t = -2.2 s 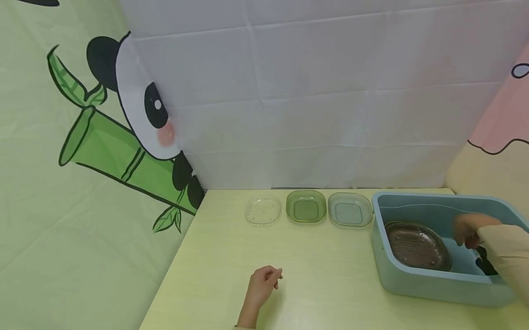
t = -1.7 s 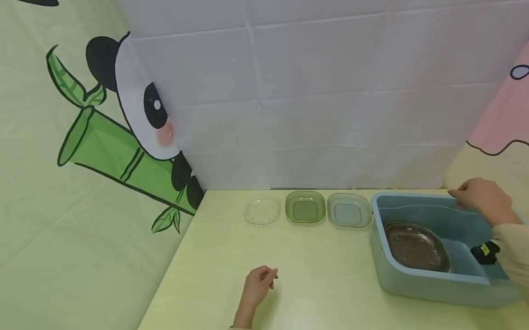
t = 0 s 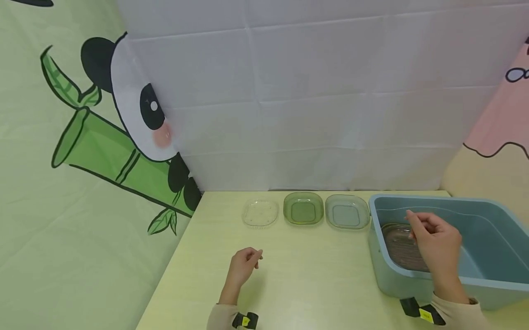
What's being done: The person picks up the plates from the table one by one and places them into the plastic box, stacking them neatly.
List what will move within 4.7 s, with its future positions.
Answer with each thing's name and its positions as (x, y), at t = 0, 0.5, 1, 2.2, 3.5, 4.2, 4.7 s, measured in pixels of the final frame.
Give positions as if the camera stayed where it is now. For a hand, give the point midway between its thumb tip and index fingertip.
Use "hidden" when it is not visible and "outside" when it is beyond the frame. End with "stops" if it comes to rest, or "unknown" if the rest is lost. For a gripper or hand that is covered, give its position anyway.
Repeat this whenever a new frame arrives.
clear colorless plate: (260, 213) (260, 213) (260, 213) (258, 212) (270, 228) (294, 252) (308, 270)
left hand: (255, 254) (253, 253) (249, 234) (246, 228) (242, 241) (258, 255) (269, 267)
right hand: (397, 218) (363, 234) (361, 245) (375, 269) (354, 268) (329, 277) (328, 280)

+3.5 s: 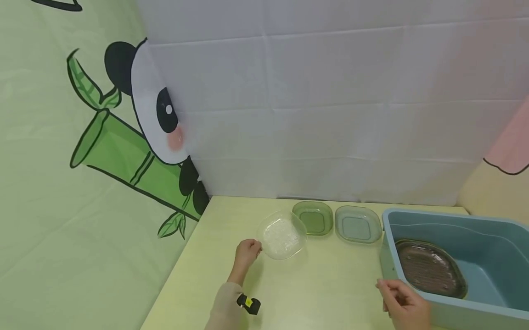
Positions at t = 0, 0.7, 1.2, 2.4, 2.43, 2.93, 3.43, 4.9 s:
clear colorless plate: (282, 236) (308, 261) (322, 281) (334, 268) (335, 268) (384, 241) (432, 229) hidden
left hand: (253, 248) (270, 262) (281, 276) (291, 259) (291, 259) (282, 264) (278, 266) (274, 276)
right hand: (371, 280) (344, 289) (342, 291) (356, 283) (357, 283) (411, 263) (456, 247) unknown

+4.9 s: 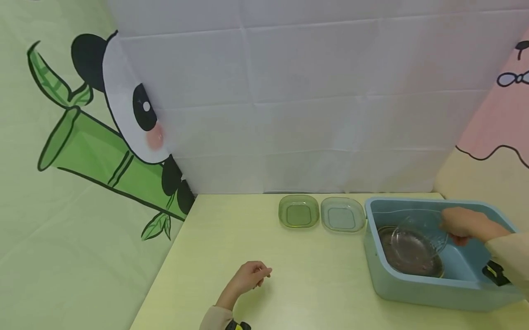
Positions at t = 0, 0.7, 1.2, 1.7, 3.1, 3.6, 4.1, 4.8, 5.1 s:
clear colorless plate: hidden hidden (419, 252) (419, 253) (404, 251) stops
left hand: (263, 271) (263, 275) (265, 276) (266, 278) (264, 280) (265, 280) (269, 278) (273, 251) (275, 233)

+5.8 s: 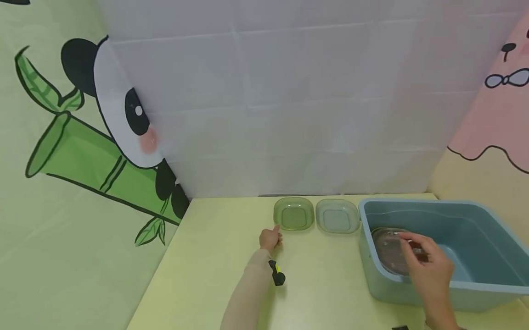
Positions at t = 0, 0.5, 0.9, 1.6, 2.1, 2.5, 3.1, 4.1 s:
green translucent plate: (293, 214) (293, 214) (294, 213) (296, 216) (294, 208) (292, 224) (297, 253) (301, 266)
left hand: (274, 229) (277, 228) (278, 229) (277, 229) (273, 230) (268, 246) (263, 260) (262, 266)
right hand: (392, 237) (389, 240) (390, 241) (386, 242) (379, 244) (375, 253) (366, 262) (322, 274)

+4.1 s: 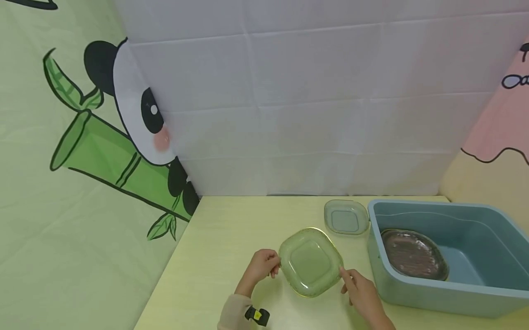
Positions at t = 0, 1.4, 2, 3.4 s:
green translucent plate: (311, 262) (313, 258) (315, 242) hidden
left hand: (272, 262) (273, 255) (275, 243) (264, 266)
right hand: (331, 271) (333, 274) (337, 259) unknown

